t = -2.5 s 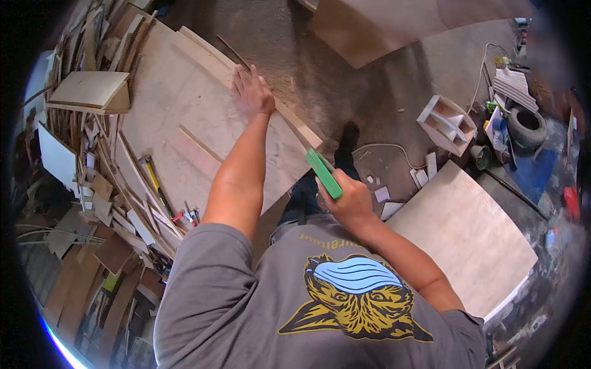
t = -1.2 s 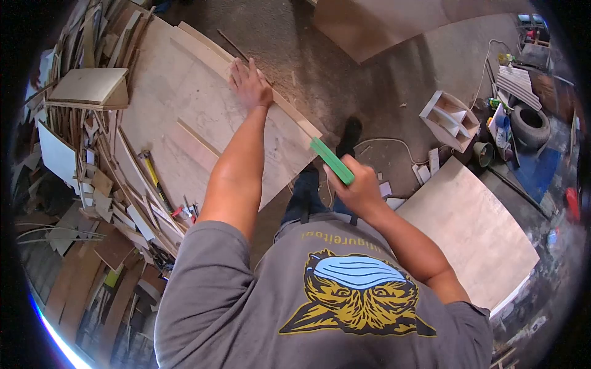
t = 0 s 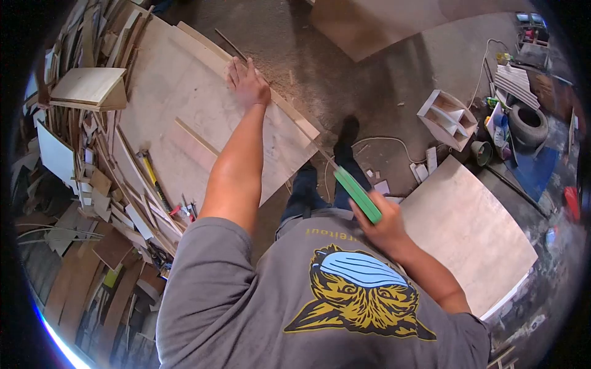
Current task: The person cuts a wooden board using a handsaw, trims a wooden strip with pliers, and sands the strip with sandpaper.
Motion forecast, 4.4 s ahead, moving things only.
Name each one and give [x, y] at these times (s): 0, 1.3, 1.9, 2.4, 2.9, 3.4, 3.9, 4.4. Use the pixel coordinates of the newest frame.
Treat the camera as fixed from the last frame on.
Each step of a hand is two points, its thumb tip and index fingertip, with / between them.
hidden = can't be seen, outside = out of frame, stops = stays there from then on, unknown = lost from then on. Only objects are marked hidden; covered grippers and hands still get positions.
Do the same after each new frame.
handsaw with green handle: [338, 172] [335, 172] [324, 155] [338, 173] [348, 183] [325, 158] [325, 152] [360, 178]
right hand: [351, 205]/[361, 202] [347, 201]/[360, 202] [334, 183]/[347, 184] [353, 199]/[366, 201] [358, 211]/[371, 214] [335, 185]/[349, 187] [334, 173]/[349, 177] [374, 205]/[386, 209]

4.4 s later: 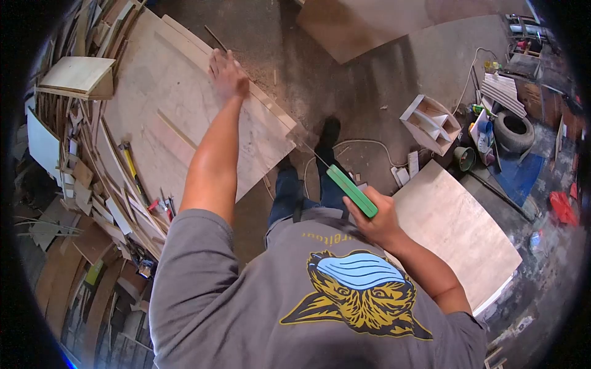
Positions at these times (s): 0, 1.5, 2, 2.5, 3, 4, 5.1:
handsaw with green handle: [332, 172] [285, 136] [312, 174] [322, 186] [339, 195] [338, 187] [308, 156]
long plywood strip: [228, 72] [212, 62] [223, 72] [231, 78] [230, 76] [232, 77] [234, 79]
left hand: [237, 62]/[228, 50] [231, 55]/[221, 43] [247, 73]/[237, 62] [256, 71]/[232, 63] [251, 74]/[232, 63] [249, 78]/[235, 64] [247, 78]/[235, 65]
right hand: [347, 199]/[360, 204] [296, 166]/[309, 168] [325, 208]/[336, 210] [333, 226]/[344, 219] [347, 227]/[358, 230] [349, 216]/[359, 222] [318, 181]/[330, 185]

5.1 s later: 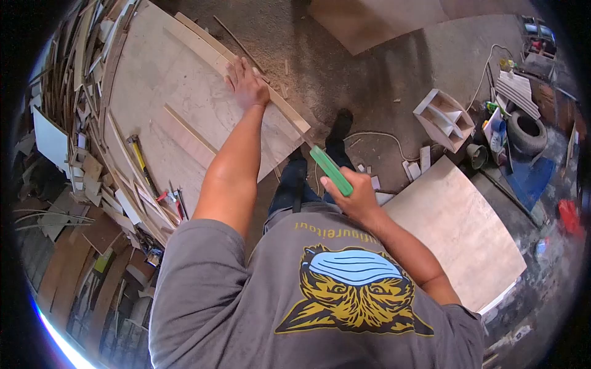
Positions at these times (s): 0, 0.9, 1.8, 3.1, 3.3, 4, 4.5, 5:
handsaw with green handle: [317, 154] [296, 129] [299, 141] [302, 135] [321, 167] [333, 174] [309, 150] [299, 136]
long plywood strip: [242, 72] [231, 61] stops
left hand: [255, 70]/[243, 57] [246, 61]/[233, 49] stops
right hand: [325, 181]/[338, 184] [302, 152]/[316, 159] [306, 170]/[322, 176] [308, 158]/[321, 164] [331, 202]/[345, 206] [341, 206]/[355, 209] [319, 178]/[332, 181] [307, 162]/[322, 167]

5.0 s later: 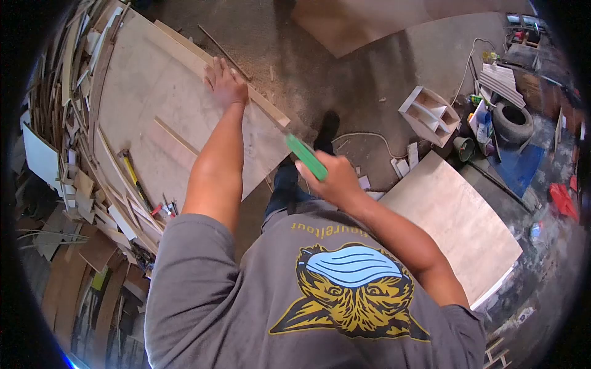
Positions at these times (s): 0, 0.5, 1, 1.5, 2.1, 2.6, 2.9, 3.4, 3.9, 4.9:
handsaw with green handle: [293, 143] [307, 166] [291, 141] [282, 132] [291, 142] [320, 171] [287, 135] [324, 180] [286, 141] [281, 136]
left hand: [233, 71]/[221, 58] [234, 71]/[222, 58] [233, 71]/[222, 58] [233, 71]/[222, 58] [234, 72]/[227, 58] [236, 73]/[232, 60] stops
right hand: [302, 168]/[317, 172] [319, 198]/[334, 202] [300, 165]/[314, 169] [288, 150]/[302, 155] [302, 165]/[314, 167] [332, 200]/[344, 202] [296, 153]/[308, 159] [337, 210]/[350, 213] [293, 165]/[306, 167] [288, 158]/[301, 161]

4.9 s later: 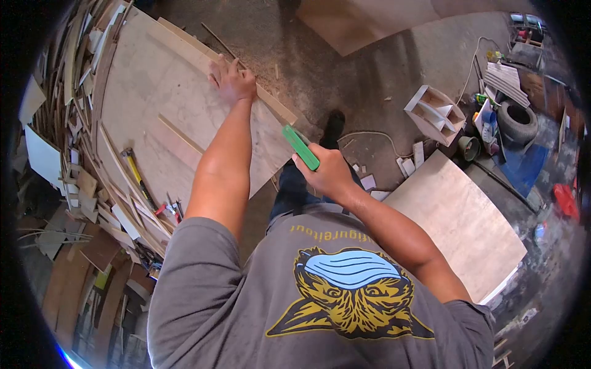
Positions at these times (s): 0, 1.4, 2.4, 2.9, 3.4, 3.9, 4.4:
handsaw with green handle: [290, 135] [292, 135] [305, 148] [308, 145] [319, 160] [300, 135] [329, 168]
right hand: [297, 157]/[309, 160] [304, 160]/[316, 162] [318, 175]/[327, 176] [323, 173]/[329, 173] [333, 195]/[342, 192] [313, 161]/[321, 159] [346, 201]/[354, 200]

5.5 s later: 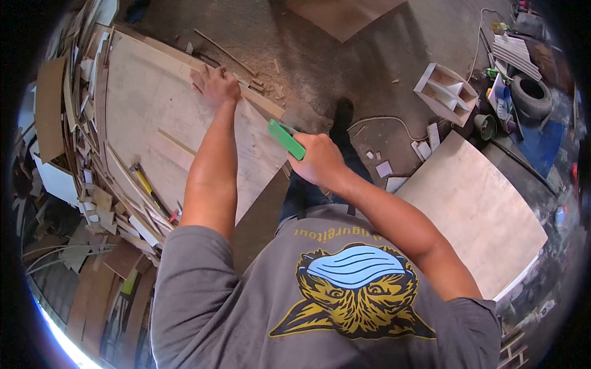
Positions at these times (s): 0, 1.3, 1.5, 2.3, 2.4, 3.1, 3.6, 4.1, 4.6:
handsaw with green handle: [275, 128] [310, 151] [312, 149] [303, 149] [303, 149] [299, 150] [345, 128] [363, 140] [301, 201]
long plywood strip: [213, 76] [213, 75] [215, 75] [216, 80] [217, 80] [207, 81] [210, 81] [240, 64] [165, 163]
left hand: [226, 75]/[219, 66] [232, 68]/[224, 65] [244, 69]/[235, 71] [250, 74]/[241, 80] [251, 74]/[241, 82] [271, 89]/[264, 88] [269, 128]/[269, 107] [247, 64]/[242, 64] [83, 208]/[89, 176]
right hand: [292, 152]/[299, 150] [328, 176]/[336, 175] [330, 174]/[338, 173] [323, 177]/[328, 174] [322, 177]/[328, 174] [317, 177]/[325, 177] [349, 153]/[352, 155] [362, 174]/[367, 175] [308, 228]/[322, 230]

